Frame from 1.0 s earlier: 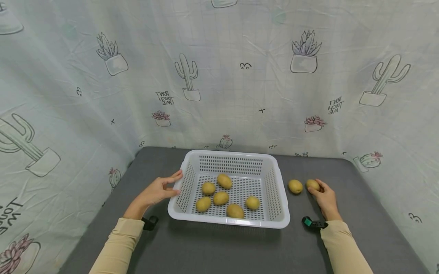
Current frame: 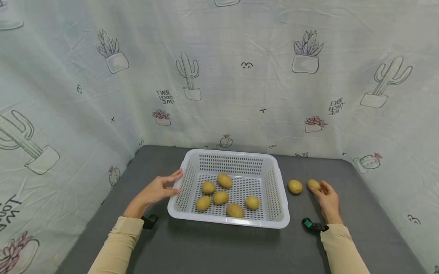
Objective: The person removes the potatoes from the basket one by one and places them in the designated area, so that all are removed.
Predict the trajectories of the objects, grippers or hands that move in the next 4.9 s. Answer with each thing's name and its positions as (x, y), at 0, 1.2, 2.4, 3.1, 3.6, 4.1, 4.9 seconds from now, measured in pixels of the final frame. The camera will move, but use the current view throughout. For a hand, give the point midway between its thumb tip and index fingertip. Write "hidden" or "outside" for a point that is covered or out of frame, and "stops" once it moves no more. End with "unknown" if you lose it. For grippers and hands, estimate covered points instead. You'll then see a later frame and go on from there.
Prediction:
right hand: (319, 185) (323, 176) (298, 156) (276, 155) (260, 160) (249, 171) (242, 191)

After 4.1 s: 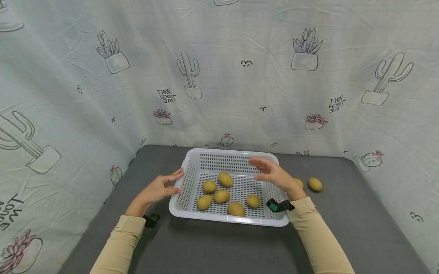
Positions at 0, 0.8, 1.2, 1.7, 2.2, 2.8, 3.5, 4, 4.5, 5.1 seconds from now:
small light yellow potato: (253, 201) (253, 201) (253, 201) (253, 201) (252, 201) (251, 201) (247, 196) (245, 191) (245, 186) (247, 178)
right hand: (250, 169) (243, 190) (245, 197) (248, 202) (248, 204) (247, 204) (244, 199) (242, 193) (241, 188) (242, 179)

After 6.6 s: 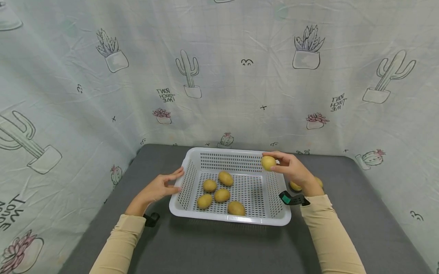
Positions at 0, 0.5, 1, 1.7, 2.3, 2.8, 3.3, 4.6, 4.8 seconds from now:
small light yellow potato: (268, 163) (287, 163) (303, 165) (322, 174) (331, 185) (334, 188) stops
right hand: (265, 162) (285, 162) (302, 165) (321, 171) (330, 182) (334, 186) (333, 186) (338, 185) (340, 184)

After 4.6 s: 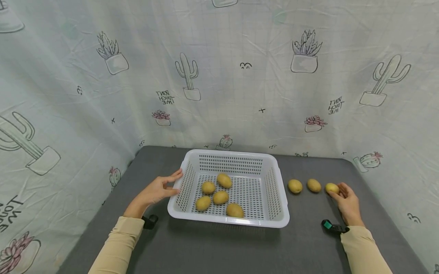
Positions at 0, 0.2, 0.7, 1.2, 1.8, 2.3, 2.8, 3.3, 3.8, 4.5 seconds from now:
right hand: (337, 187) (338, 186) (334, 178) (319, 170) (299, 158) (276, 155) (258, 155) (242, 160) (233, 165) (229, 182)

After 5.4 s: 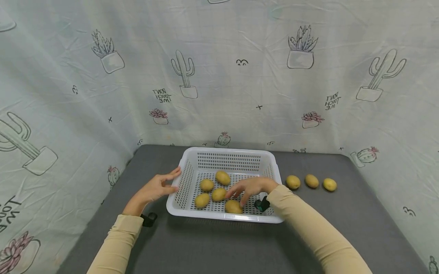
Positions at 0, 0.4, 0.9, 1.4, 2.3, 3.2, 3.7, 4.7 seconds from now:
large yellow-brown potato: (234, 207) (233, 207) (233, 208) (233, 208) (230, 191) (238, 171) (258, 164) (310, 168)
right hand: (230, 204) (230, 209) (230, 213) (230, 212) (226, 194) (233, 172) (253, 163) (309, 167)

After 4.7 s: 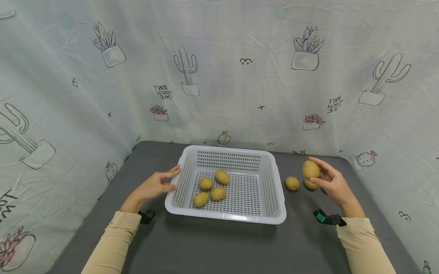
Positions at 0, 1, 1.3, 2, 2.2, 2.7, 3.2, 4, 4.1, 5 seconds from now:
large yellow-brown potato: (311, 170) (343, 188) (346, 191) (345, 192) (345, 193) hidden hidden (344, 194) stops
right hand: (310, 169) (342, 186) (345, 188) stops

